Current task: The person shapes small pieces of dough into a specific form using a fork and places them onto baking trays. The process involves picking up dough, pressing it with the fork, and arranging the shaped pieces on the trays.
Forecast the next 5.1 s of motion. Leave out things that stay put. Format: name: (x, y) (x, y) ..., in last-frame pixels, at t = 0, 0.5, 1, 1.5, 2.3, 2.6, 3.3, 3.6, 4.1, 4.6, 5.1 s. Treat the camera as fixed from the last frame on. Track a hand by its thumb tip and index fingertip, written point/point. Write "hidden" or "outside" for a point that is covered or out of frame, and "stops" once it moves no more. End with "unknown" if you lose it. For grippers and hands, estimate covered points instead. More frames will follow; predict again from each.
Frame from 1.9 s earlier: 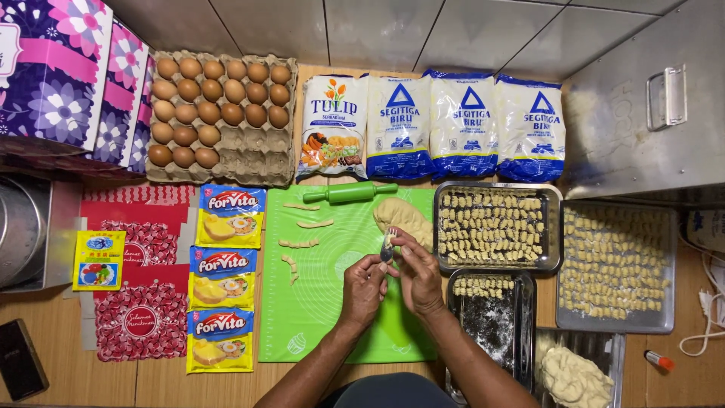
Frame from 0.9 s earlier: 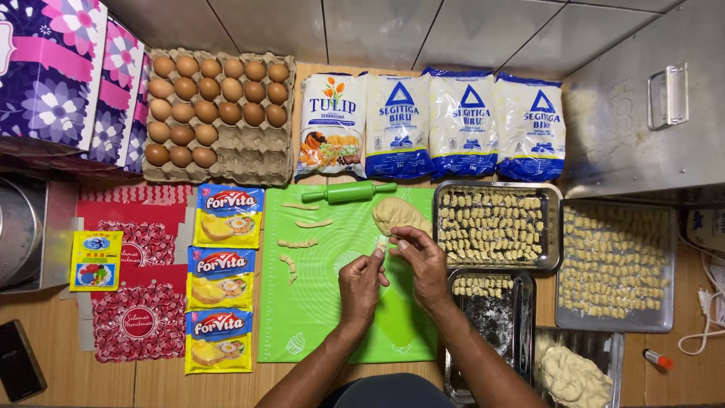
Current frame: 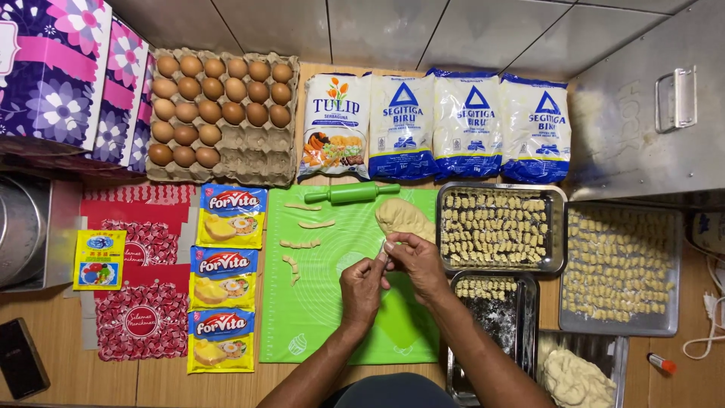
left hand: (384, 252)/(389, 272) (383, 252)/(388, 276) (381, 252)/(385, 276) (379, 254)/(387, 273) (380, 257)/(393, 273) (380, 258)/(392, 277) (380, 261)/(386, 288) (379, 261)/(393, 283) (380, 263)/(393, 281) (380, 259)/(390, 281) (380, 259)/(393, 271)

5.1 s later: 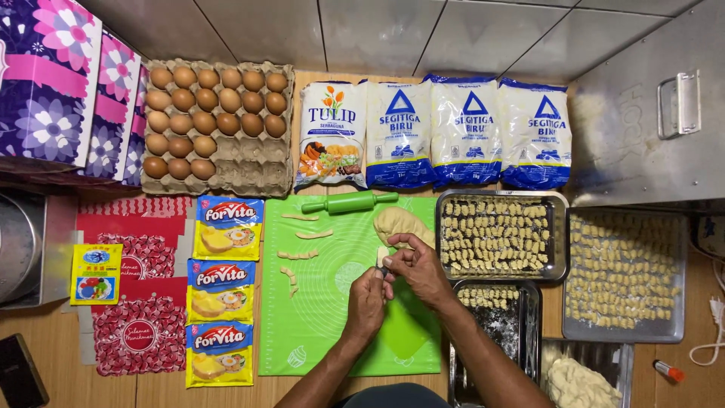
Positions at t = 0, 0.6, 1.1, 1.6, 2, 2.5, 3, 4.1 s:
metal fork: (381, 271) (383, 220) (383, 229) (371, 277) (359, 312) (353, 322) (355, 319) (345, 317)
small dough piece: (383, 256) (385, 204) (387, 212) (374, 265) (365, 294) (360, 303) (361, 303) (347, 305)
left hand: (380, 270)/(394, 282) (380, 223)/(394, 231) (380, 233)/(394, 243) (369, 283)/(384, 294) (358, 315)/(373, 327) (352, 326)/(367, 341) (353, 325)/(367, 341) (343, 322)/(351, 337)
right hand: (384, 261)/(387, 245) (392, 211)/(395, 195) (389, 218)/(394, 206) (376, 262)/(378, 253) (359, 304)/(370, 284) (356, 309)/(354, 309) (355, 314)/(354, 321) (340, 323)/(344, 330)

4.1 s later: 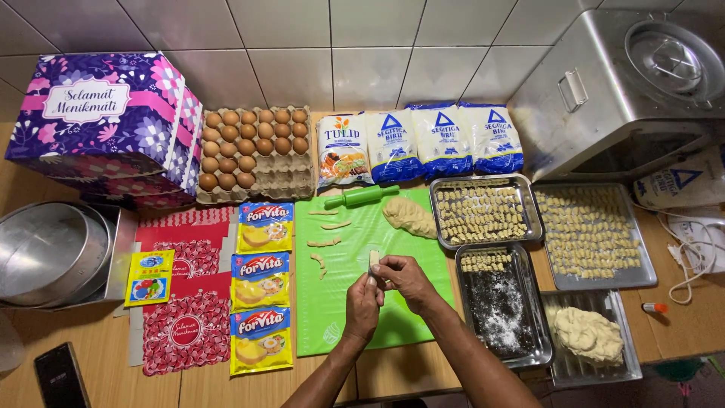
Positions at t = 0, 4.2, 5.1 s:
metal fork: (373, 273) (368, 252) (361, 252)
small dough piece: (374, 258) (365, 237) (361, 236)
left hand: (372, 276)/(380, 290) (369, 251)/(378, 256) (361, 252)/(372, 259)

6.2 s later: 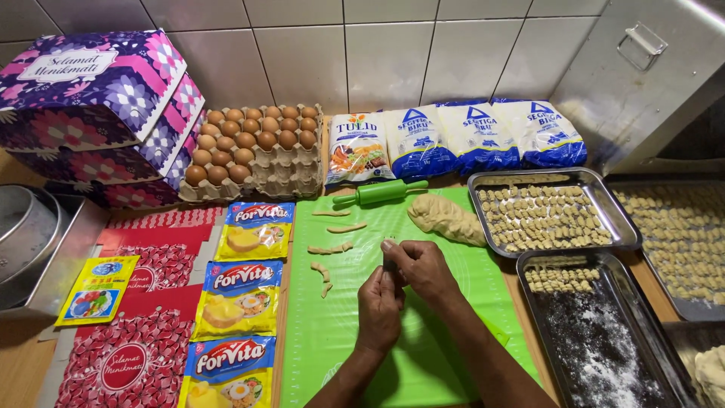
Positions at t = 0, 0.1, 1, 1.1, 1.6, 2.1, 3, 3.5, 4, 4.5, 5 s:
metal fork: (389, 269) (390, 268) (389, 274) (390, 274) (389, 258) (396, 245) stops
small dough piece: (389, 243) (390, 243) (390, 250) (390, 250) (389, 238) (397, 222) stops
left hand: (389, 268)/(401, 284) (392, 270)/(401, 288) (391, 270)/(405, 286) (392, 271)/(403, 288) (392, 260)/(404, 276) (396, 245)/(412, 256) (393, 250)/(410, 262) stops
right hand: (384, 243)/(395, 270) (383, 244)/(393, 272) (388, 268)/(398, 276) (387, 260)/(398, 276) (389, 258)/(394, 264) (395, 216)/(401, 240) (394, 214)/(403, 242) (394, 215)/(404, 242) (394, 212)/(406, 241) (395, 212)/(407, 241) (399, 209)/(406, 238)

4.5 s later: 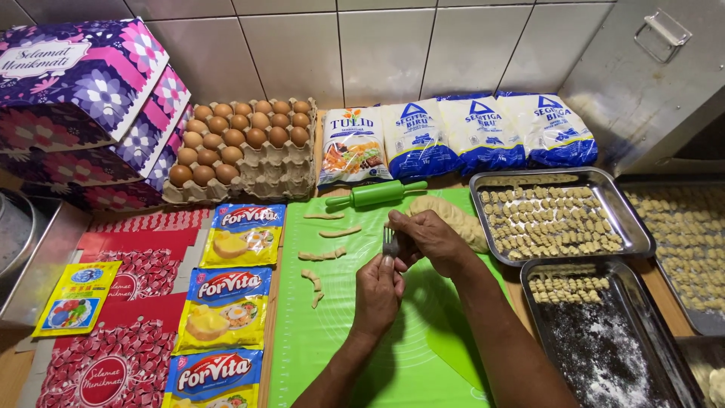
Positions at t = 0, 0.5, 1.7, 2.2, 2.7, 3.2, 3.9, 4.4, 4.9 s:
metal fork: (389, 254) (390, 254) (389, 253) (394, 255) (414, 265) (495, 309) (509, 327) (517, 331) (565, 330)
small dough piece: (390, 226) (390, 222) (390, 221) (400, 216) (424, 216) (586, 273) (601, 292) stops
left hand: (388, 256)/(405, 269) (389, 257)/(407, 268) (390, 254)/(405, 271) (394, 256)/(410, 273) (415, 267)/(430, 285) (493, 312)/(510, 333) (507, 328)/(527, 350) (516, 332)/(536, 354) (562, 325)/(586, 341)
right hand: (390, 215)/(402, 246) (393, 213)/(400, 245) (389, 224)/(392, 218) (397, 216)/(397, 218) (423, 214)/(419, 213) (584, 274)/(582, 273) (607, 294)/(609, 293) (605, 292)/(608, 289) (599, 290)/(602, 289)

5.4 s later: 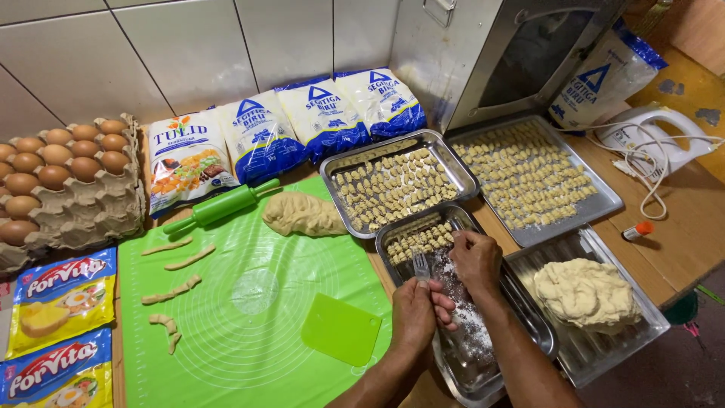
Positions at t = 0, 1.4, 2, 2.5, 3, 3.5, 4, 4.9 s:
metal fork: (425, 281) (426, 282) (424, 284) (422, 282) (360, 289) (212, 381) (188, 396) (232, 337)
small dough piece: (173, 342) (173, 342) (173, 342) (173, 342) (173, 342) (173, 342) (174, 337) (185, 300)
left hand: (423, 279)/(441, 286) (424, 282)/(444, 290) (422, 283)/(442, 290) (421, 282)/(439, 288) (359, 291)/(377, 294) (212, 376)/(231, 369) (185, 389)/(206, 382) (231, 331)/(252, 333)
right hand: (456, 235)/(454, 237) (462, 239)/(457, 237) (456, 240)/(455, 237) (461, 238)/(455, 236) (385, 227)/(382, 224) (214, 322)/(216, 322) (196, 324)/(195, 332) (209, 295)/(208, 297)

